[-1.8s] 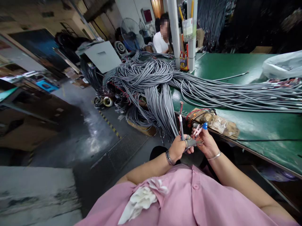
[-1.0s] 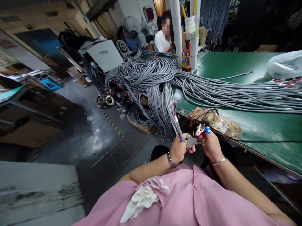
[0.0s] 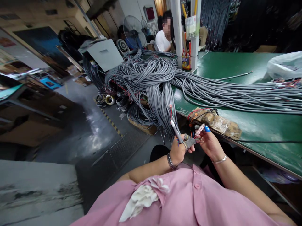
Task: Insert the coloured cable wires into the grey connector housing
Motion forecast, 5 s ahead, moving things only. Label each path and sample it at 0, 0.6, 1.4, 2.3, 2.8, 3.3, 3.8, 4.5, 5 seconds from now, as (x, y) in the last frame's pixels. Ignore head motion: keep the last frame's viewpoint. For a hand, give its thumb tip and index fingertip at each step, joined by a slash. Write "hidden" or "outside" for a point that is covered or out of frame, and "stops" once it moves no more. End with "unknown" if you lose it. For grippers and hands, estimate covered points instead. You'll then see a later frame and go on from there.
grey cable with coloured wires: (176, 132) (179, 131) (176, 134) (183, 134) (182, 132) (182, 132) (178, 136) (179, 140) (180, 140)
left hand: (194, 139)/(193, 145) (195, 138)/(193, 143) (193, 138)/(192, 143) (195, 138)/(192, 143) (195, 138)/(192, 143) (196, 138)/(192, 143) (193, 141)/(190, 145) (192, 143)/(188, 147) (193, 144)/(189, 147)
right hand: (206, 126)/(199, 127) (207, 124)/(198, 128) (206, 126)/(199, 130) (205, 124)/(199, 127) (206, 124)/(197, 128) (206, 125)/(198, 128) (210, 127)/(198, 130) (196, 144)/(193, 139) (195, 142)/(195, 142)

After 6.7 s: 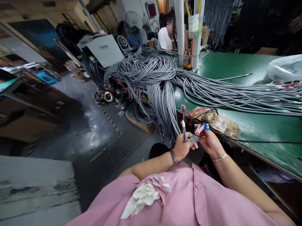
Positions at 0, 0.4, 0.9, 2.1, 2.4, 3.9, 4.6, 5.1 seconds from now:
left hand: (198, 137)/(196, 143) (198, 136)/(195, 143) (198, 139)/(195, 146) (197, 138)/(194, 145) (198, 138)/(194, 145) (196, 144)/(193, 150) (196, 143)/(193, 150) (197, 139)/(194, 146)
right hand: (205, 125)/(198, 128) (206, 125)/(198, 128) (206, 125)/(198, 129) (204, 126)/(198, 130) (204, 126)/(198, 129) (200, 135)/(201, 139) (195, 140)/(194, 141) (207, 127)/(199, 133)

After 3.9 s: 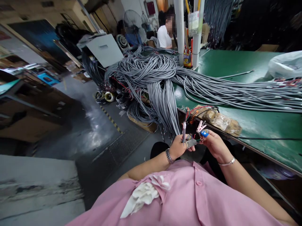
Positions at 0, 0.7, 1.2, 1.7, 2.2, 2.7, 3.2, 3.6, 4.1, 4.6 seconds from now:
grey cable with coloured wires: (184, 132) (184, 133) (182, 128) (185, 124) (185, 124) (182, 130) (190, 137) (184, 134) (180, 130) (185, 128)
left hand: (198, 141)/(195, 147) (197, 140)/(195, 147) (198, 137)/(195, 143) (201, 133)/(198, 140) (200, 134)/(196, 140) (197, 137)/(194, 144) (200, 146)/(195, 152) (197, 141)/(195, 149) (195, 136)/(195, 143) (199, 134)/(198, 141)
right hand: (202, 133)/(202, 137) (196, 138)/(196, 139) (209, 124)/(200, 130) (207, 122)/(196, 127) (207, 122)/(199, 127) (205, 132)/(199, 139) (195, 139)/(197, 142) (197, 140)/(198, 140) (206, 125)/(200, 130) (206, 123)/(199, 129)

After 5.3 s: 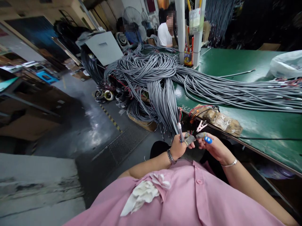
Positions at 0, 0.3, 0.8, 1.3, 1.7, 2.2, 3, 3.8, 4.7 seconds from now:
grey cable with coloured wires: (181, 133) (183, 134) (181, 134) (184, 134) (176, 129) (180, 132) (176, 128) (183, 125) (179, 127)
left hand: (195, 137)/(194, 144) (197, 140)/(196, 146) (195, 139)/(192, 144) (195, 142)/(192, 147) (190, 135)/(189, 140) (194, 137)/(192, 143) (193, 133)/(191, 140) (198, 134)/(195, 140) (195, 132)/(194, 138)
right hand: (205, 137)/(200, 138) (199, 138)/(199, 140) (197, 136)/(197, 142) (194, 137)/(194, 139) (195, 139)/(196, 142) (199, 137)/(197, 138) (209, 128)/(202, 132) (209, 123)/(201, 126) (207, 122)/(199, 125)

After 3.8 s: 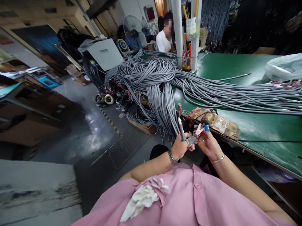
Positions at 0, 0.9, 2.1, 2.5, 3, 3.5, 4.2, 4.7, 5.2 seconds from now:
grey cable with coloured wires: (182, 129) (178, 131) (178, 138) (179, 140) (179, 131) (182, 129) (177, 135) (182, 135) (179, 134)
left hand: (197, 137)/(194, 144) (194, 135)/(193, 141) (193, 142)/(192, 149) (194, 144)/(192, 149) (194, 136)/(192, 143) (196, 136)/(194, 143) (192, 140)/(190, 146) (195, 141)/(192, 148) (194, 142)/(191, 149)
right hand: (207, 126)/(199, 129) (205, 125)/(197, 128) (195, 140)/(194, 139) (194, 140)/(195, 142) (207, 126)/(198, 130) (205, 126)/(199, 128) (202, 135)/(196, 136) (198, 138)/(197, 140) (195, 142)/(195, 143)

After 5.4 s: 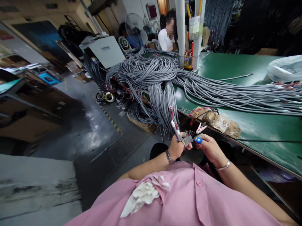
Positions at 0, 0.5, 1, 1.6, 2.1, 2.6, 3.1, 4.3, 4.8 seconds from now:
grey cable with coloured wires: (176, 131) (178, 129) (181, 133) (178, 133) (182, 132) (172, 134) (161, 137) stops
left hand: (192, 137)/(191, 143) (194, 132)/(193, 138) (194, 134)/(193, 139) (194, 136)/(193, 142) (196, 136)/(194, 143) (184, 133)/(187, 135) (171, 134)/(175, 136) (175, 137)/(177, 138) (176, 136)/(178, 138)
right hand: (197, 139)/(198, 141) (207, 124)/(200, 129) (207, 124)/(201, 126) (206, 125)/(199, 128) (206, 125)/(200, 127) (210, 144)/(209, 144) (218, 145)/(221, 141) (219, 148)/(220, 143) (219, 148)/(221, 142)

